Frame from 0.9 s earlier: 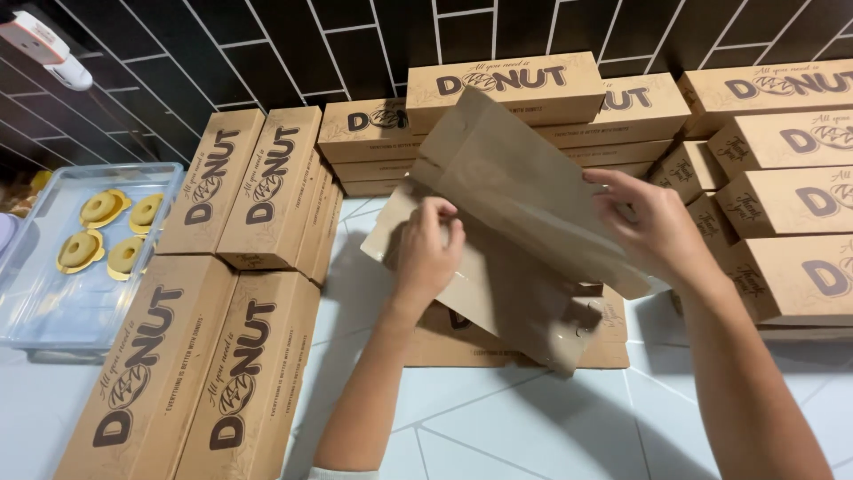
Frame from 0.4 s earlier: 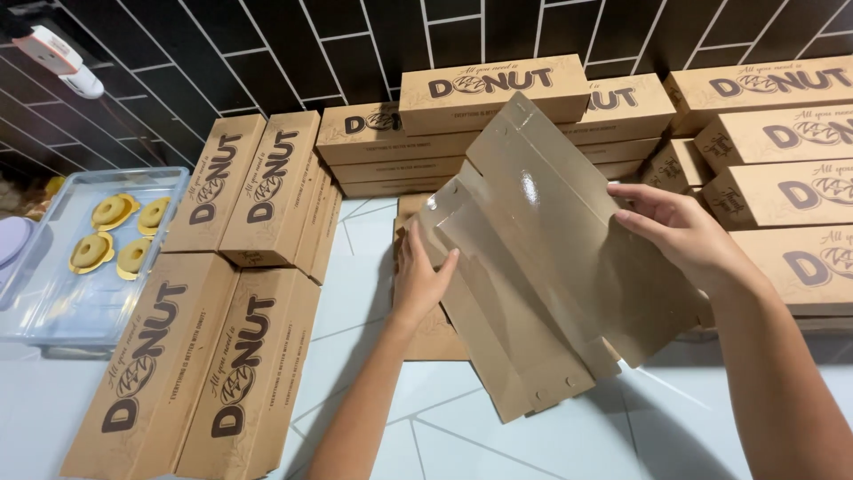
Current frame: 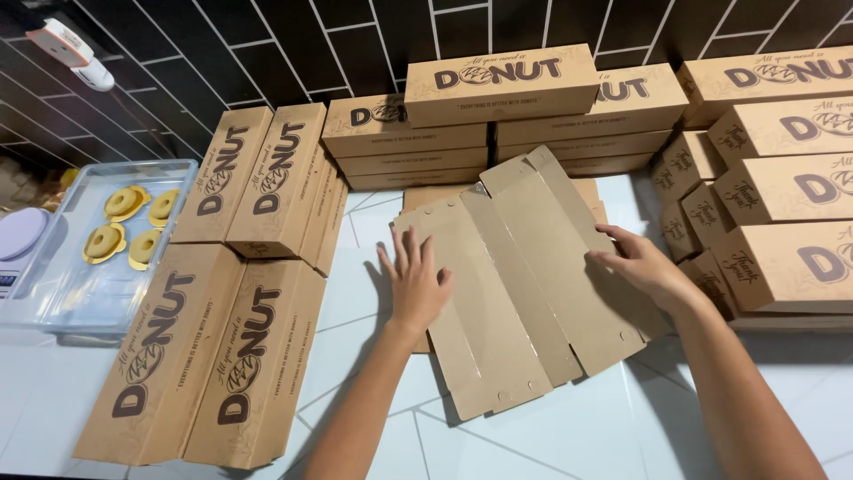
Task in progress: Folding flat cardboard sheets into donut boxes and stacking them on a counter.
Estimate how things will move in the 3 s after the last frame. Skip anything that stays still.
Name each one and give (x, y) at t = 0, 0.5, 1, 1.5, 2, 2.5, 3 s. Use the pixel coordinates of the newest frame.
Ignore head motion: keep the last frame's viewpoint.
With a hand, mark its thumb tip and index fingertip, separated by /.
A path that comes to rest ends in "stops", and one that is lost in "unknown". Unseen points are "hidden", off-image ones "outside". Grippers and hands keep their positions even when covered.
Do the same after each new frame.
flat cardboard donut box sheet: (522, 283) (516, 290) (490, 295) (484, 299) stops
left hand: (444, 272)/(430, 240) (507, 283)/(503, 244) (448, 228)/(433, 219) (468, 247)/(425, 210) (476, 257)/(480, 225) (481, 254)/(471, 221) (481, 251)/(472, 216)
right hand: (594, 257)/(597, 226) (558, 262)/(581, 233) (491, 323)/(493, 267) (502, 308)/(507, 257) (506, 301)/(505, 265) (502, 267)/(490, 236) (495, 241)/(486, 217)

